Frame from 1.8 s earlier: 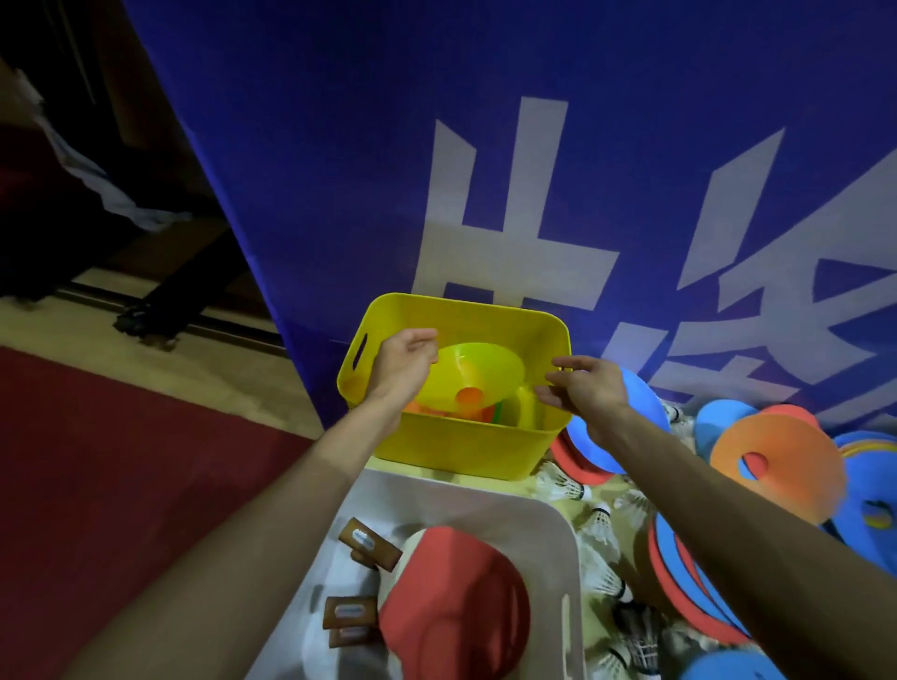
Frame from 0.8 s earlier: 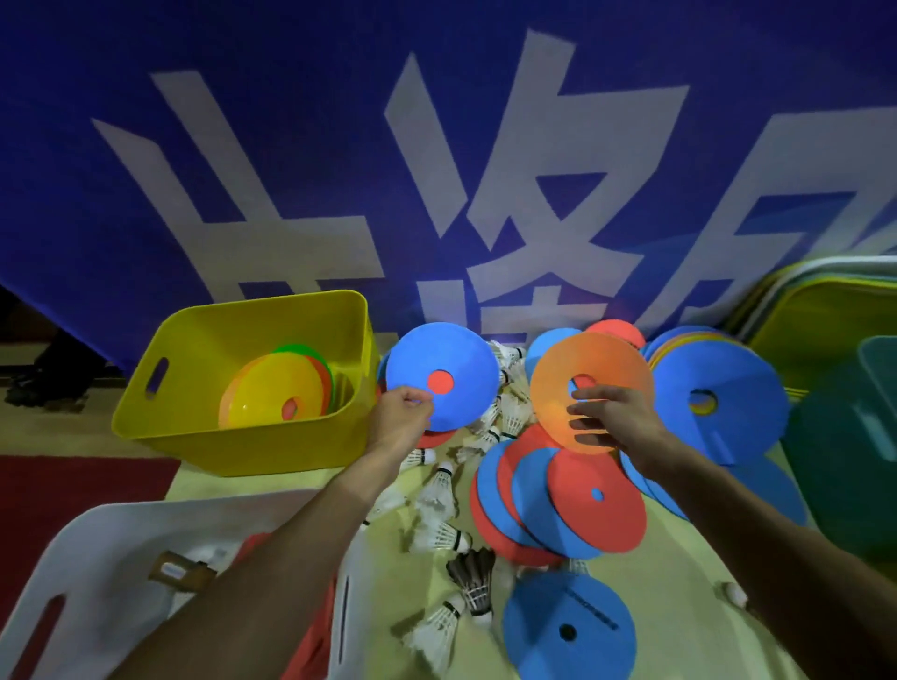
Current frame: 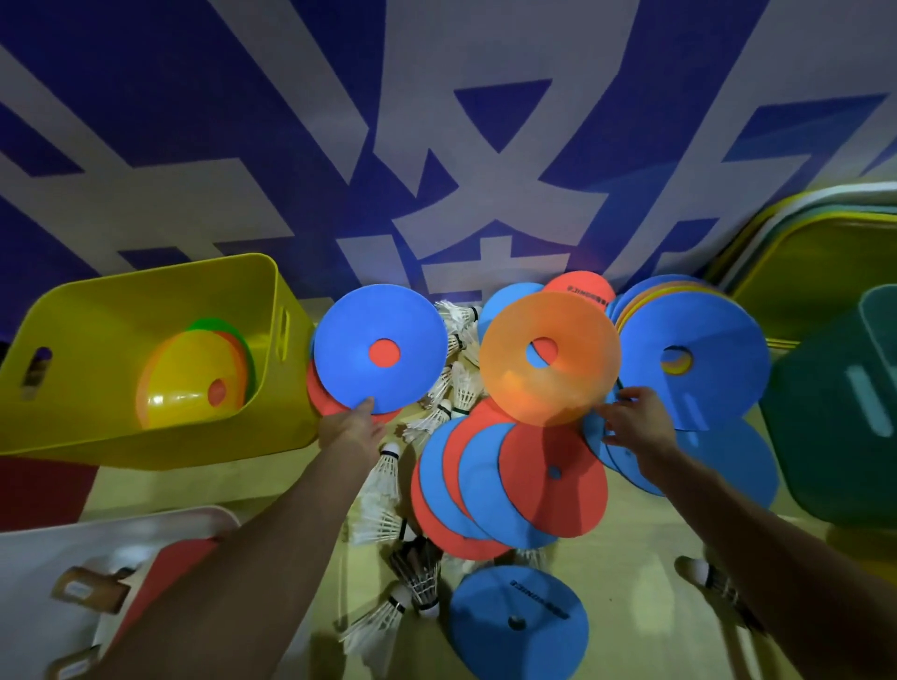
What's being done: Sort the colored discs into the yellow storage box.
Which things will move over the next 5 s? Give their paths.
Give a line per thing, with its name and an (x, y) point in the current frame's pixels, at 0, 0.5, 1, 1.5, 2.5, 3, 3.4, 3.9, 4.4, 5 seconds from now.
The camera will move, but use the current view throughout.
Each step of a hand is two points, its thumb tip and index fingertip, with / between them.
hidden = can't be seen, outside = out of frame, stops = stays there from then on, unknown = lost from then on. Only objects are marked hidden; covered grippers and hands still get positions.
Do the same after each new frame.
blue cone disc: (380, 348) (394, 360) (391, 327) (203, 287) (230, 365) stops
orange cone disc: (549, 358) (540, 351) (552, 327) (477, 260) (219, 303) (182, 378) stops
red cone disc: hidden (382, 369) (382, 369) (382, 369) (382, 369) (382, 369) (382, 369) (382, 369) (386, 354) (520, 335)
left hand: (377, 396)/(367, 401) (375, 410)/(369, 394) (346, 383)/(337, 365) (106, 351)/(117, 328) outside (56, 360)/(69, 341) (258, 376)/(269, 363) (361, 394)/(321, 404) (380, 404)/(368, 402) (473, 388)/(476, 380)
right hand: (594, 410)/(611, 407) (577, 383)/(593, 405) (600, 379)/(605, 384) (495, 337)/(506, 340) (168, 329)/(187, 315) (303, 357)/(296, 347) (438, 355)/(428, 343) (571, 373)/(562, 362) (593, 406)/(585, 401) (700, 427)/(713, 445)

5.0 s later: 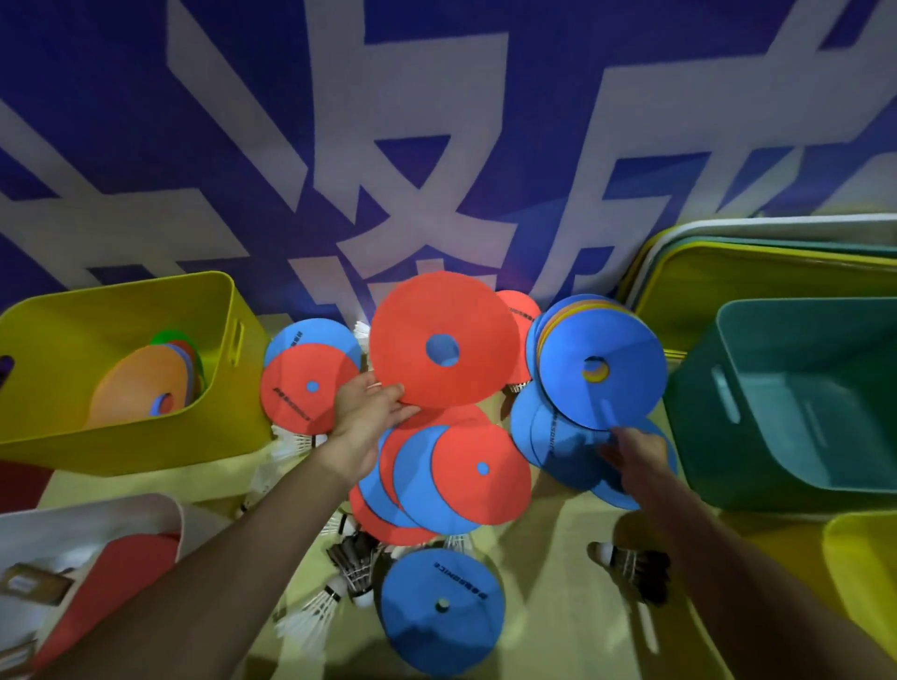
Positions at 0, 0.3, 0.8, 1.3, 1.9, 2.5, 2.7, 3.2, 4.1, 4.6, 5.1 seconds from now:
red cone disc: (443, 341) (474, 345) (460, 331) (270, 290) (39, 348) (14, 417) hidden hidden hidden hidden hidden
blue cone disc: (601, 369) (598, 363) (601, 375) (474, 297) (269, 276) (156, 315) (136, 389) stops
green cone disc: hidden hidden (599, 360) (599, 360) (599, 360) (599, 360) (599, 360) (599, 360) (599, 360) (589, 378) (600, 384)
left hand: (401, 386)/(403, 378) (421, 384)/(423, 368) (405, 373)/(400, 355) (206, 329)/(204, 329) outside/(2, 370) outside outside (53, 368)/(56, 354) (470, 379)/(491, 376) (521, 359)/(539, 356) (516, 368)/(533, 366)
right hand: (609, 424)/(617, 439) (610, 408)/(611, 423) (643, 439)/(630, 446) (516, 355)/(509, 347) (285, 324)/(272, 316) (134, 324)/(144, 314) (138, 353)/(145, 337) (279, 356)/(276, 342) (618, 442)/(616, 445) (612, 416)/(616, 430) (651, 430)/(645, 428)

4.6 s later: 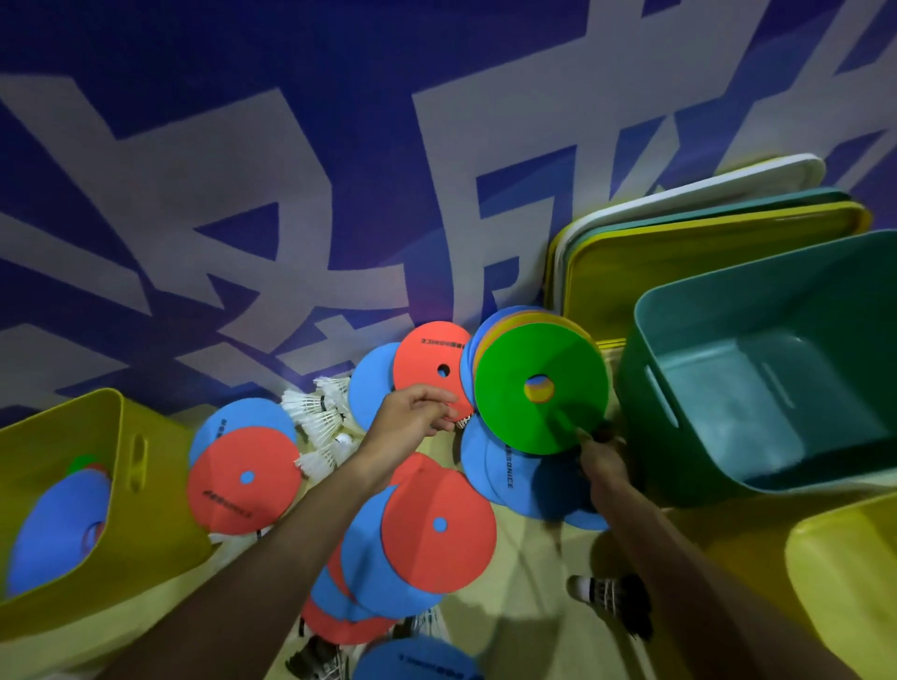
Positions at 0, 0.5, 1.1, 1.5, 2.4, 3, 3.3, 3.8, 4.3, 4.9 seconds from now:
green cone disc: (541, 388) (547, 398) (515, 330) (505, 333) (212, 355) (112, 410) (70, 429) (54, 530) stops
red cone disc: hidden (551, 326) (534, 416) (525, 422) (97, 429) (89, 501) (117, 493) stops
left hand: (440, 408)/(458, 401) (446, 412)/(463, 405) (503, 411)/(492, 418) (479, 422)/(478, 408) outside outside outside outside (193, 487)/(201, 481) (399, 417)/(421, 411)
right hand: (570, 426)/(579, 439) (604, 442)/(598, 441) (565, 393)/(565, 387) (569, 388)/(564, 379) (227, 421)/(211, 406) (49, 485)/(64, 458) outside (100, 515)/(97, 498) (411, 475)/(399, 470) (565, 459)/(564, 461)

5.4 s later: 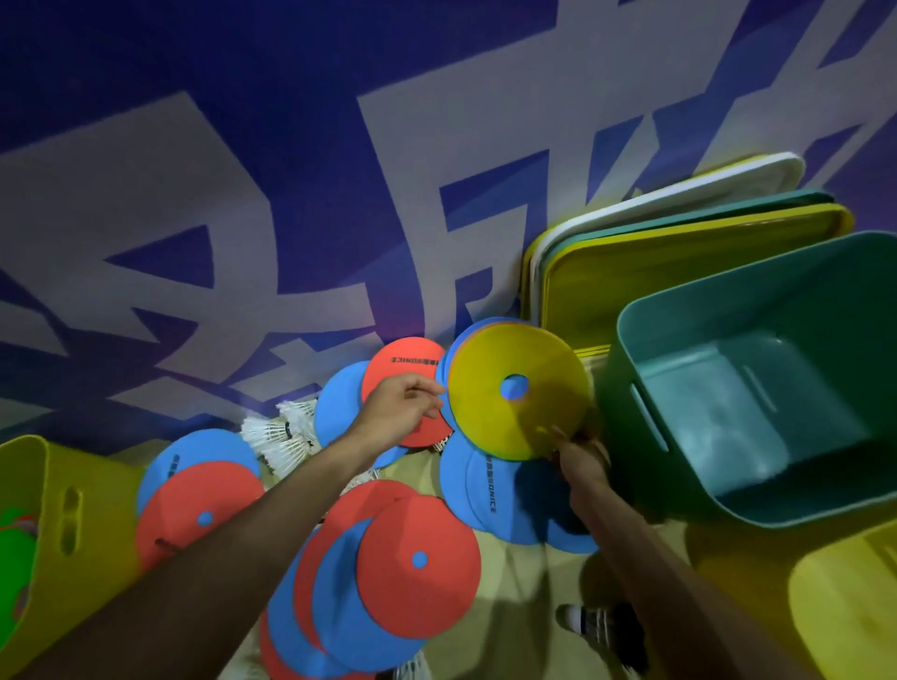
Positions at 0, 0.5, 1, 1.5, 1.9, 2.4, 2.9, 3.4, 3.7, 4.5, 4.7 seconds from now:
yellow cone disc: (519, 391) (534, 429) (538, 435) (447, 383) (246, 392) (53, 460) outside outside stops
orange cone disc: (484, 329) (484, 329) (491, 366) (195, 506) outside outside outside hidden hidden hidden hidden
blue cone disc: (462, 339) (462, 339) (462, 339) (462, 339) (462, 339) (462, 339) (462, 339) (462, 339) (462, 339) (462, 339) (514, 379)
left hand: (428, 399)/(444, 394) (443, 380)/(452, 370) (444, 381)/(449, 378) (228, 423)/(226, 423) outside outside outside outside (143, 593)/(146, 581) (407, 440)/(428, 434) (411, 426)/(429, 419)
right hand: (541, 423)/(559, 435) (592, 453)/(654, 454) (596, 506)/(596, 492) (501, 441)/(491, 443) (268, 452)/(274, 434) (1, 545)/(6, 519) outside (130, 574)/(127, 554) (363, 532)/(352, 517) (561, 455)/(564, 445) (554, 437)/(570, 420)

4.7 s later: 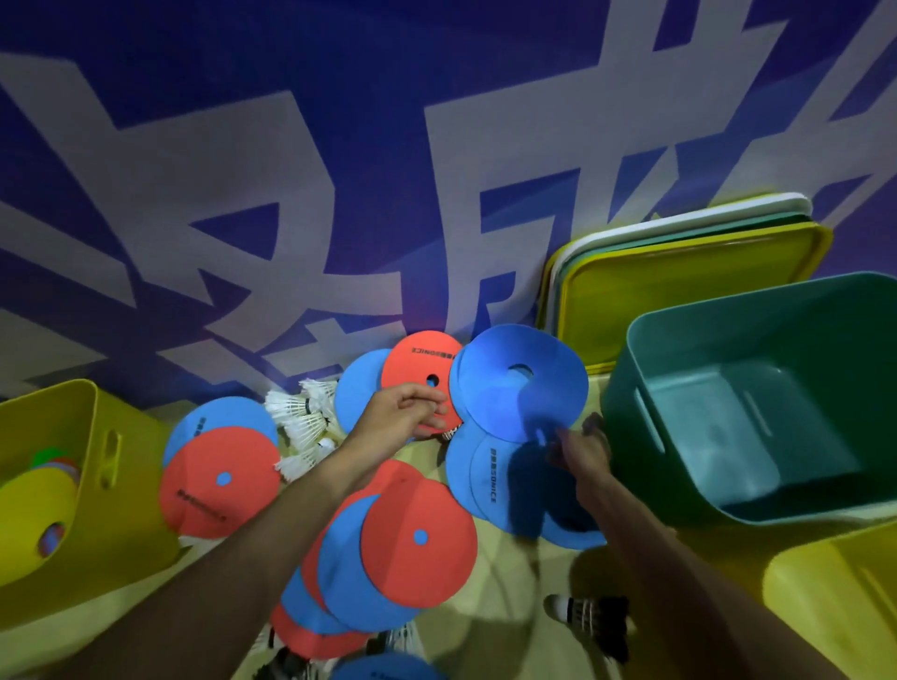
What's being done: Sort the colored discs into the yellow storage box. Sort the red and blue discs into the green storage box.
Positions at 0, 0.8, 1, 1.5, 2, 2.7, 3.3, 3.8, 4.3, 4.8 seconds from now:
blue cone disc: (523, 383) (471, 364) (396, 366) (126, 387) (5, 467) (25, 500) stops
flat blue disc: (385, 669) (385, 669) (385, 669) (385, 669) (385, 669) (385, 669) (385, 669) outside outside (359, 632)
flat red disc: (308, 641) (308, 641) (308, 641) (308, 641) (308, 641) (308, 641) (308, 641) (308, 641) (297, 632) (292, 602)
left hand: (428, 407)/(445, 402) (362, 422)/(357, 401) (307, 429)/(288, 418) outside outside outside (316, 678)/(330, 663) outside (268, 649)/(261, 622) (257, 602)/(257, 581)
right hand: (557, 436)/(574, 421) (523, 399)/(518, 392) (451, 398)/(448, 403) (192, 447)/(181, 456) (88, 537)/(78, 528) (243, 540)/(231, 531) (461, 613)/(450, 615) outside/(424, 664) (439, 623)/(434, 639) (440, 542)/(430, 550)

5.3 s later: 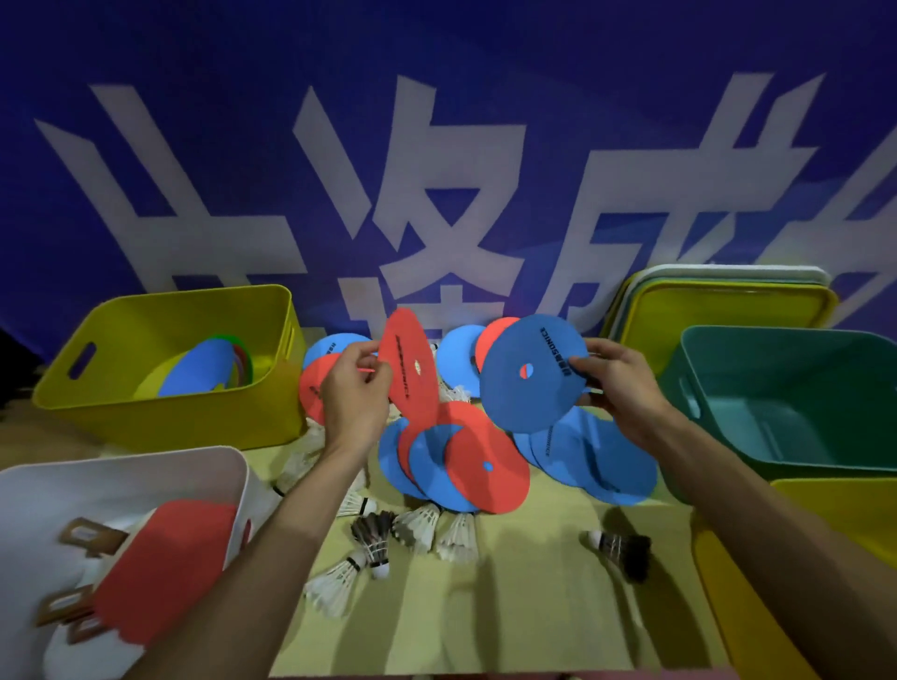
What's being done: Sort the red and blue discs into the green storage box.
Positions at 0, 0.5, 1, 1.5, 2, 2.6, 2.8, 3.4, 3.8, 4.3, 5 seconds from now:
flat blue disc: (533, 373) (895, 349) (848, 414) (809, 424) outside outside outside hidden hidden hidden hidden
flat red disc: (409, 367) (635, 355) (657, 363) (659, 357) (724, 349) (769, 394) (750, 423) (715, 434) stops
left hand: (379, 358)/(382, 345) (609, 355)/(623, 327) (664, 382)/(673, 354) (669, 372)/(662, 342) (721, 368)/(713, 336) (714, 375)/(721, 364) (693, 380)/(713, 369) (695, 386)/(718, 376) (682, 377)/(702, 365) (491, 427)/(501, 411) (418, 467)/(405, 454)
right hand: (570, 357)/(560, 349) (854, 338)/(843, 324) (791, 404)/(776, 396) (769, 418)/(760, 419) (805, 348)/(787, 349) (835, 397)/(830, 381) (802, 416)/(793, 402) (760, 427)/(754, 426) (771, 349)/(756, 338) (579, 380)/(566, 374) (526, 491)/(532, 484)

